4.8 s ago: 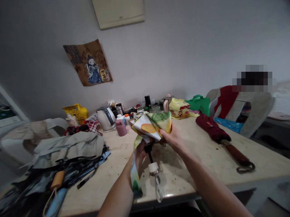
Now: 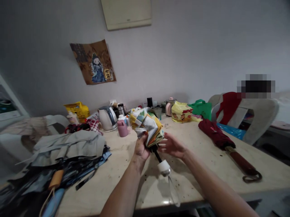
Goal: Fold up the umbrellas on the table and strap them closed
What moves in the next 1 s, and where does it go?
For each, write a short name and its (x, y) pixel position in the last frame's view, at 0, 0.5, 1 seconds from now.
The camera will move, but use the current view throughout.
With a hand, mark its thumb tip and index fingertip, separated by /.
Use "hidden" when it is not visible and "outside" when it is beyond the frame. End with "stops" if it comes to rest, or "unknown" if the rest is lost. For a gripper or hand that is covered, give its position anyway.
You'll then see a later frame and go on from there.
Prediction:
right hand: (163, 131)/(161, 134) (158, 154)/(159, 155) (158, 155)/(152, 150)

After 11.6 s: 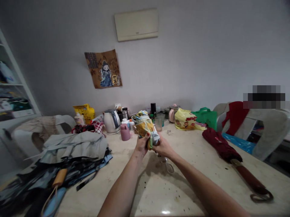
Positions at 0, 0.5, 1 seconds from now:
yellow and white patterned folding umbrella: (147, 131) (144, 138) (149, 137)
left hand: (149, 133)/(148, 128) (141, 132)/(148, 131) (144, 131)/(148, 130)
right hand: (150, 146)/(151, 136) (156, 140)/(151, 141) (152, 144)/(153, 135)

